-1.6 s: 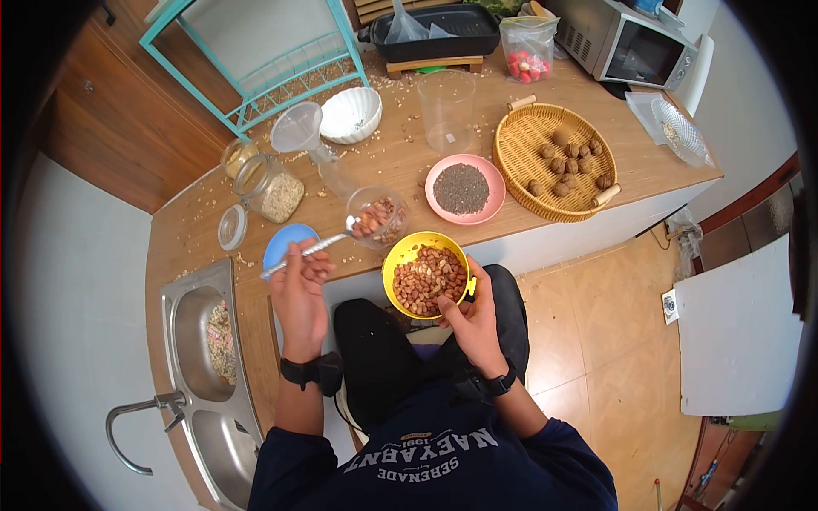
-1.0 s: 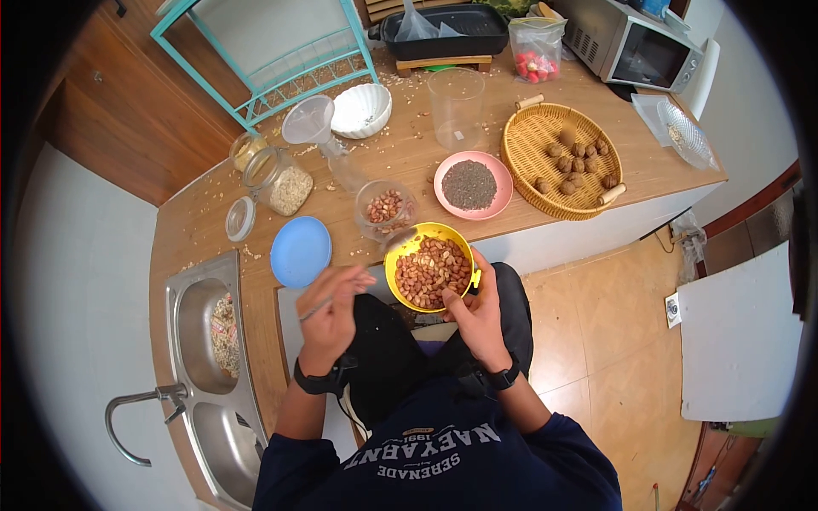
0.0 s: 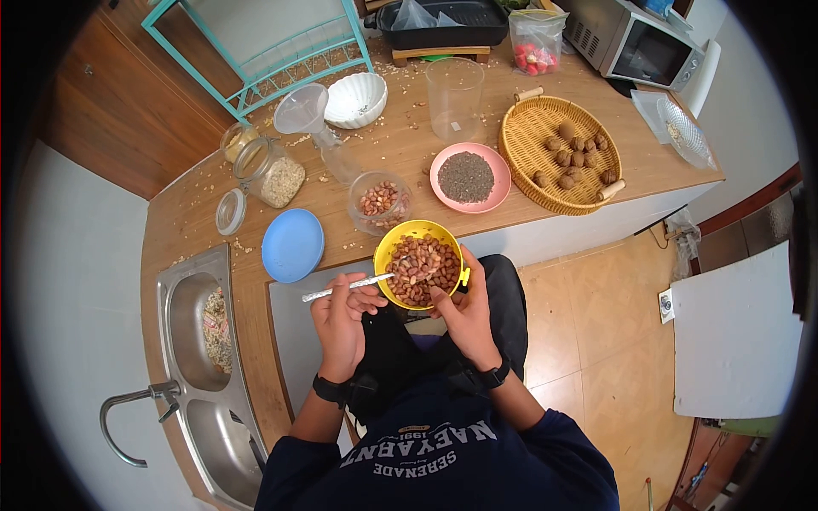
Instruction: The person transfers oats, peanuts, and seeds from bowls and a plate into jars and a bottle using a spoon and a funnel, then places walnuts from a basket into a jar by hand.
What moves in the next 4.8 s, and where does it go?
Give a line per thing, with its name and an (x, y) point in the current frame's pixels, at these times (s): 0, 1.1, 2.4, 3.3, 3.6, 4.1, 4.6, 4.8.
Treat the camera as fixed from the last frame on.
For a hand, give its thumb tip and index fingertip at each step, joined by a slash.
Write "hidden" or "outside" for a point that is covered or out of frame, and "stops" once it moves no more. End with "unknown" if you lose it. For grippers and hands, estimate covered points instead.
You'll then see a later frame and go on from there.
yellow bowl with peanuts: (418, 264) (434, 255) (384, 183) (418, 282) (432, 291) (449, 292) (447, 303) (453, 305)
metal spoon: (363, 282) (327, 231) (290, 284) (398, 312) (423, 325) stops
blue plastic plate: (293, 245) (293, 245) (293, 245) (293, 245) (293, 245) (277, 228) (242, 159) (242, 158)
left hand: (337, 277)/(362, 276) (304, 236)/(323, 228) (256, 301)/(277, 285) (394, 327)/(380, 290) (308, 298)/(287, 271) (281, 276)/(274, 272) (245, 191)/(233, 189) (244, 191)/(231, 188)
right hand: (434, 289)/(462, 248) (455, 276)/(475, 239) (408, 199)/(419, 169) (439, 301)/(449, 262) (450, 311)/(464, 273) (467, 313)/(481, 274) (466, 326)/(485, 281) (471, 327)/(490, 283)

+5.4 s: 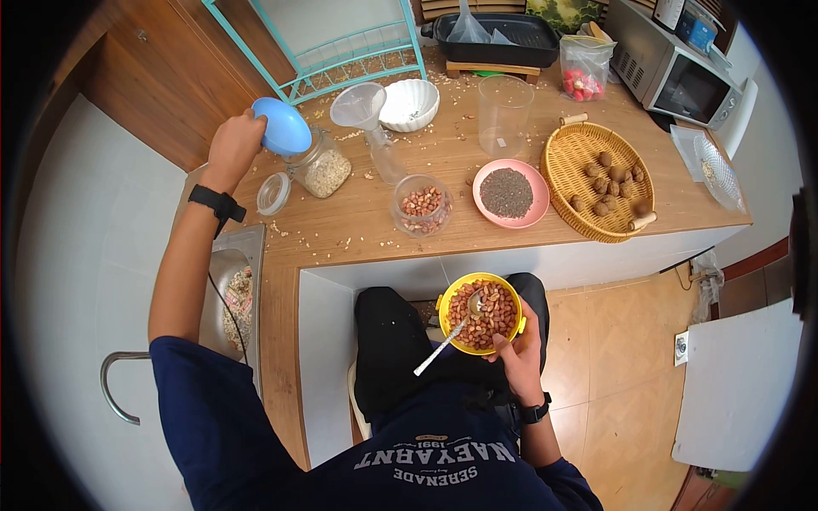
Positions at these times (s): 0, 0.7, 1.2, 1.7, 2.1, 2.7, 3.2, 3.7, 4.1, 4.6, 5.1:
yellow bowl with peanuts: (481, 313) (485, 309) (485, 312) (474, 297) (475, 301) (433, 211) (453, 171) (431, 162) (409, 165) (407, 166) (412, 156)
metal spoon: (451, 336) (451, 336) (451, 336) (451, 336) (451, 336) (395, 243) (364, 221) (369, 211) (346, 229) (354, 243) (351, 252)
blue plastic plate: (281, 126) (291, 127) (284, 115) (337, 241) (347, 220) stops
left hand: (257, 143)/(256, 130) (265, 141)/(263, 139) (252, 146)/(250, 137) (321, 271)/(315, 261) (339, 277)/(327, 253) (381, 248)/(396, 235) (339, 246)/(358, 223) (356, 235)/(367, 211) (330, 249)/(343, 225) (334, 261)/(350, 241) (328, 270)/(343, 251)
right hand: (495, 336)/(517, 298) (498, 331)/(521, 294) (498, 335)/(522, 298) (491, 319)/(507, 286) (488, 325)/(509, 293) (457, 236)/(475, 190) (477, 190)/(491, 145) (463, 177)/(471, 141) (446, 170)/(436, 127) (446, 172)/(428, 123) (450, 161)/(429, 114)

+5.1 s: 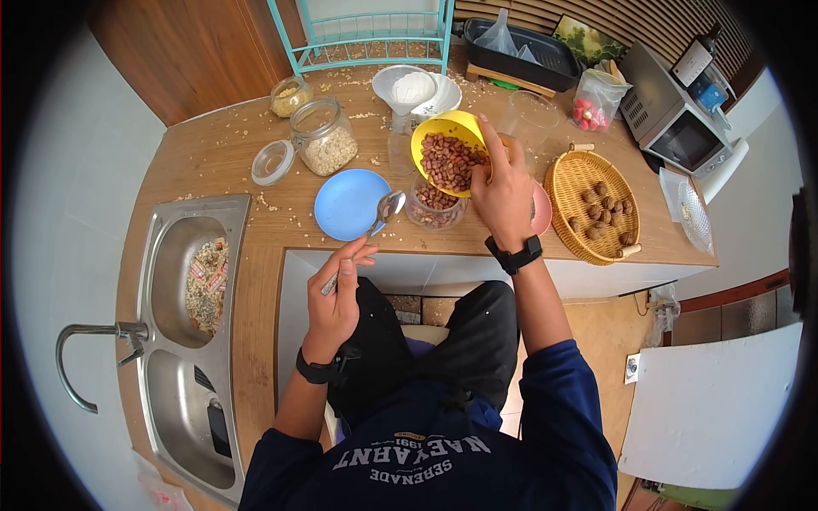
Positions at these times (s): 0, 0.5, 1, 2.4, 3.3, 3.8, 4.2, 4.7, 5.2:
yellow bowl with peanuts: (451, 153) (468, 157) (466, 250) (463, 281) (484, 288) (464, 290) (444, 290) (432, 283) (448, 280)
metal spoon: (366, 240) (369, 246) (417, 261) (413, 248) (418, 209) (423, 315) (408, 299) (388, 290) (388, 257)
left hand: (349, 259)/(361, 238) (346, 263)/(364, 243) (400, 270)/(411, 263) (369, 244)/(386, 261) (400, 218)/(399, 221) (419, 328)/(420, 322) (377, 293)/(396, 306) (347, 285)/(369, 296) (343, 253)/(364, 269)
right hand: (485, 166)/(482, 117) (501, 173)/(511, 132) (490, 274)/(502, 240) (478, 305)/(498, 277) (498, 311)/(517, 284) (477, 314)/(501, 283) (459, 313)/(484, 279) (450, 304)/(471, 273) (464, 301)/(482, 273)

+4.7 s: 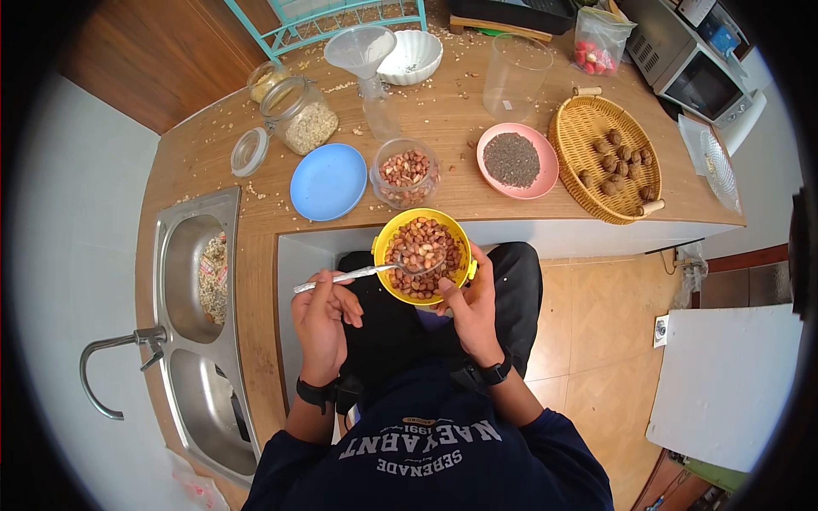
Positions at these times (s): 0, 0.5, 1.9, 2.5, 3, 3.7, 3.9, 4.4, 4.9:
yellow bowl with peanuts: (422, 257) (440, 251) (438, 261) (441, 250) (453, 248) (444, 269) (433, 274) (435, 254) (449, 238)
metal spoon: (368, 271) (364, 235) (398, 281) (376, 251) (360, 182) (383, 289) (394, 292) (381, 269) (351, 175)
left hand: (323, 270)/(349, 278) (316, 235)/(342, 249) (361, 271)/(381, 287) (329, 243)/(351, 259) (338, 194)/(350, 199) (354, 284)/(372, 302) (363, 281)/(381, 296) (336, 264)/(356, 274) (308, 183)/(333, 194)
right hand: (442, 280)/(466, 242) (459, 274)/(480, 241) (457, 286)/(483, 245) (459, 274)/(483, 239) (471, 274)/(497, 239) (464, 296)/(490, 258) (450, 301)/(476, 262) (453, 281)/(480, 248) (465, 264)/(492, 234)

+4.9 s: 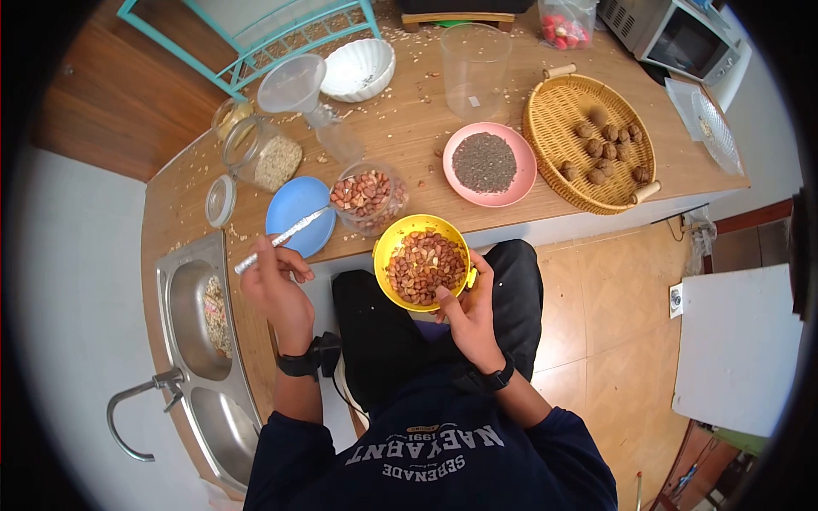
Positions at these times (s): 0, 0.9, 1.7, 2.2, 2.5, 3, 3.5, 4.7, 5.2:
yellow bowl with peanuts: (422, 263) (424, 289) (411, 272) (430, 250) (432, 259) (416, 298) (415, 296) (436, 283) (429, 292)
metal spoon: (307, 221) (376, 331) (363, 299) (320, 223) (306, 249) (387, 331) (372, 322) (364, 305) (379, 326)
left hand: (266, 239)/(293, 243) (352, 331)/(370, 336) (319, 302)/(343, 309) (281, 241)/(300, 235) (283, 282)/(290, 263) (365, 344)/(380, 337) (336, 320)/(360, 331) (330, 325)/(336, 303) (355, 327)/(373, 333)
right hand: (440, 289)/(467, 251) (445, 313)/(473, 270) (432, 295)/(454, 255) (453, 269)/(471, 232) (454, 280)/(476, 242) (437, 322)/(464, 278) (435, 319)/(461, 276) (455, 305)/(480, 266) (454, 311)/(475, 272)

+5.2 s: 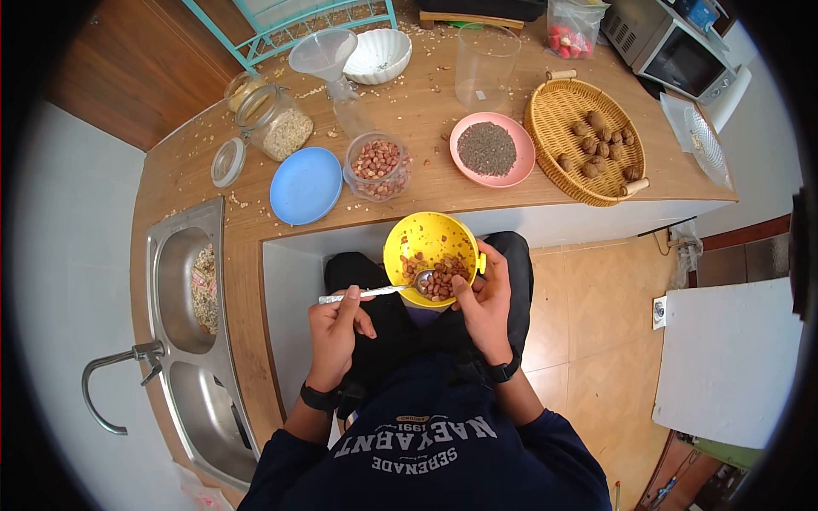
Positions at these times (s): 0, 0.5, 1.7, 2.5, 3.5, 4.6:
yellow bowl with peanuts: (431, 259) (418, 262) (447, 252) (427, 263) (427, 247) (428, 260)
metal spoon: (378, 291) (383, 270) (324, 209) (381, 291) (346, 221) (367, 288)
left hand: (355, 290)/(371, 300) (343, 272)/(368, 283) (290, 242)/(299, 224) (351, 286)/(368, 300) (294, 229)/(321, 238) (341, 296)/(352, 296)

